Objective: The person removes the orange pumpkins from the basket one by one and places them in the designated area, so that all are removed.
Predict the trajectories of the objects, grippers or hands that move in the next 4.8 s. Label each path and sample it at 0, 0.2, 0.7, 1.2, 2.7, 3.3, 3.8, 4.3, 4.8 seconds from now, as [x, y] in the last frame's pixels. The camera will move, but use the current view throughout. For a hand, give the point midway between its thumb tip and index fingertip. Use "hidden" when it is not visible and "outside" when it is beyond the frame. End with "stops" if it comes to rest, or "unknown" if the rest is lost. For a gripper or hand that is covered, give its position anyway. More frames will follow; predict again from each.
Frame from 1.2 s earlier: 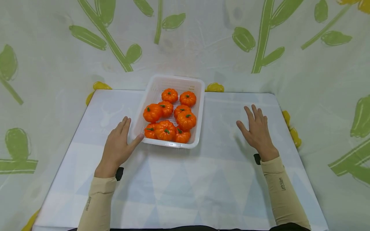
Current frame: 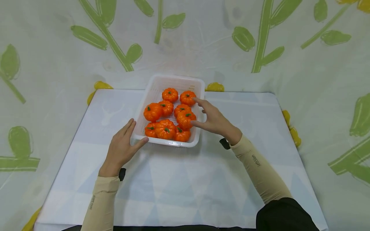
small orange pumpkin: [187, 119] [187, 119] [185, 118] [184, 118] [211, 97] [218, 101] [216, 104] stops
right hand: [191, 111] [186, 112] [177, 114] [178, 120] [206, 97] [214, 100] [213, 103] [211, 105] [213, 101]

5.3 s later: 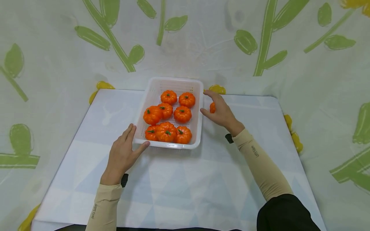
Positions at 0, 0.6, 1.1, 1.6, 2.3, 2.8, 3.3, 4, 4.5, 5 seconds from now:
small orange pumpkin: [166, 133] [166, 133] [166, 133] [166, 133] [166, 133] [168, 130] [176, 122] [201, 107] [227, 107] [239, 105]
right hand: [201, 101] [182, 116] [170, 127] [164, 134] [163, 135] [167, 132] [174, 124] [199, 108] [226, 107] [237, 105]

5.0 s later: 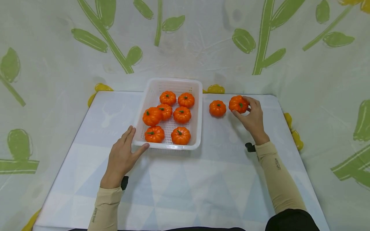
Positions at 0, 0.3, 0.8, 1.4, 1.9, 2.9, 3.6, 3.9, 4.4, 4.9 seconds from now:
right hand: [237, 104] [236, 106] [234, 106] [234, 107] [234, 106] [203, 86] [158, 92] [150, 103] [146, 113] [147, 116]

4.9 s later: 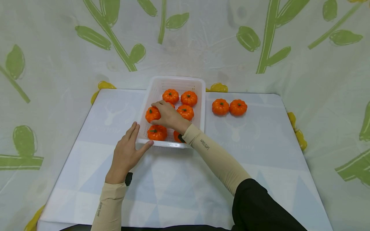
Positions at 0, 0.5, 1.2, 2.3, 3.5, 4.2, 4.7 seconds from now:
small orange pumpkin: [153, 114] [154, 109] [180, 94] [253, 93] [257, 109] stops
right hand: [149, 114] [151, 108] [177, 92] [253, 90] [258, 107] [257, 108] [258, 100]

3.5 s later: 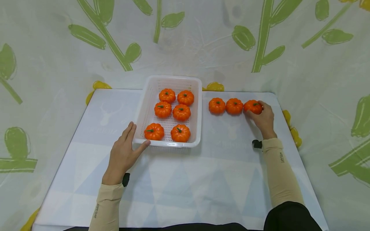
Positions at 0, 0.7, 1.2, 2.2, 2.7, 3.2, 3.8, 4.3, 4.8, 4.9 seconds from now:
right hand: [254, 106] [253, 107] [253, 98] [208, 99] [190, 104] [175, 116] [172, 135] [174, 136] [172, 135] [171, 134]

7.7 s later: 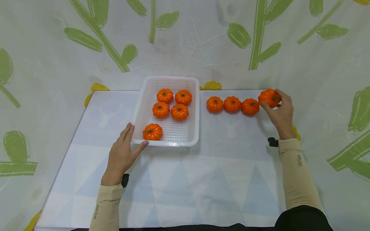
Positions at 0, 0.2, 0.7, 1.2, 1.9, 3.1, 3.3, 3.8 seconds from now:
small orange pumpkin: [269, 99] [271, 101] [271, 105] stops
right hand: [269, 95] [273, 97] [273, 102] [271, 103] [270, 103] [244, 85] [232, 86] [204, 90]

